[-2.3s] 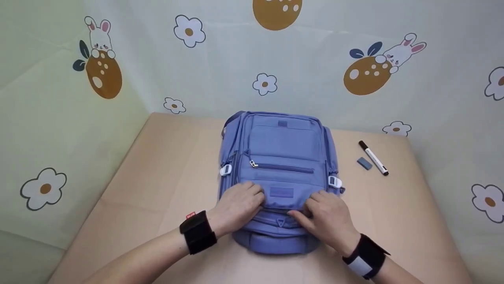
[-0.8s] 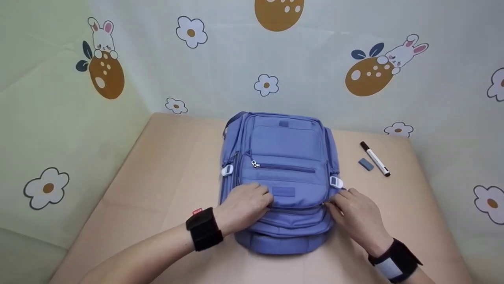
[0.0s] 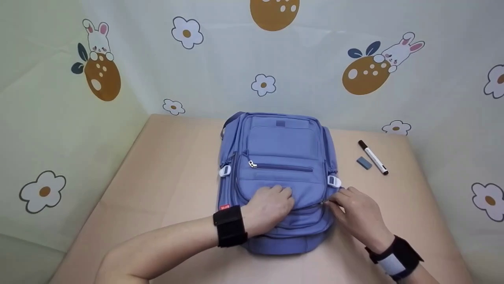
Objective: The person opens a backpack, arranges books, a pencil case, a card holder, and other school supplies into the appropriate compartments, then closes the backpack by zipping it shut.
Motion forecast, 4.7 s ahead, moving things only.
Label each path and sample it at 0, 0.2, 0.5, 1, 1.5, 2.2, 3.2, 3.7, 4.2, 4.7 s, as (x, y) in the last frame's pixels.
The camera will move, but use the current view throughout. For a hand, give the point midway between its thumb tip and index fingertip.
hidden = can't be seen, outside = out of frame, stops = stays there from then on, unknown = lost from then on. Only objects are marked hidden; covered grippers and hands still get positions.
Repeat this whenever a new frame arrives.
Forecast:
left hand: (282, 207) (281, 208) (280, 208) (279, 210) (284, 206) (289, 170) (253, 147) (247, 144) (248, 138) (247, 139)
right hand: (325, 204) (330, 197) (329, 181) (327, 168) (326, 178) (314, 163) (317, 155) (315, 148) (313, 145) (348, 147)

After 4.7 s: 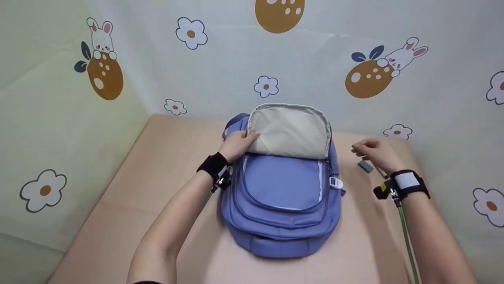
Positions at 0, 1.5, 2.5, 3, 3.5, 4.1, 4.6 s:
small blue eraser: (365, 166) (344, 147) (302, 167) stops
white marker with black cap: (374, 160) (374, 160) (374, 160) (374, 160) (374, 160) (373, 159) (372, 132)
right hand: (350, 150) (339, 149) (300, 171) (354, 156) (375, 161) (379, 171) (374, 145)

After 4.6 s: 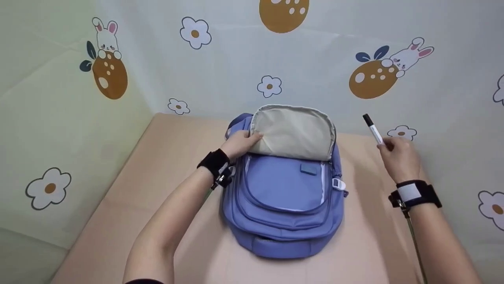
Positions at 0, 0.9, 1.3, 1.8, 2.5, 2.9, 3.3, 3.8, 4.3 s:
white marker with black cap: (376, 133) (285, 172) (278, 177) (273, 192) (273, 192) (273, 192) (273, 192) (273, 192) hidden
left hand: (254, 141) (257, 131) (256, 130) (256, 131) (257, 137) (252, 148) (247, 166) (241, 192) (241, 202)
right hand: (377, 146) (296, 182) (287, 187) (321, 145) (328, 142) (330, 154) (332, 171) (327, 196) (323, 208)

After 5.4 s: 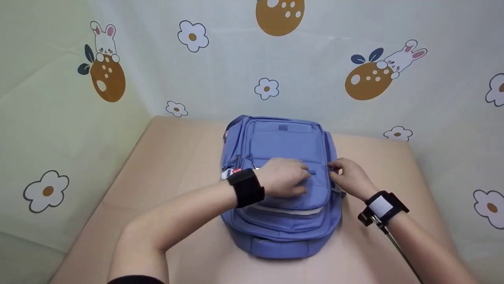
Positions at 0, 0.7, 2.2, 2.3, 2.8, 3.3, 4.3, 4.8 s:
left hand: (302, 189) (309, 199) (289, 213) (288, 212) (289, 210) (288, 210) (253, 202) (254, 199)
right hand: (326, 172) (331, 176) (333, 196) (334, 197) (335, 208) (327, 217) (325, 219) (305, 225)

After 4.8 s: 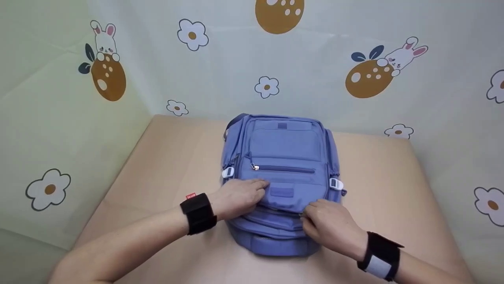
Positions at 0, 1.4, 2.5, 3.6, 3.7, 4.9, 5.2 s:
left hand: (254, 197) (278, 212) (252, 208) (246, 207) (245, 206) (226, 189) (227, 189)
right hand: (305, 223) (297, 216) (307, 212) (273, 210) (273, 210) (272, 210) (258, 204)

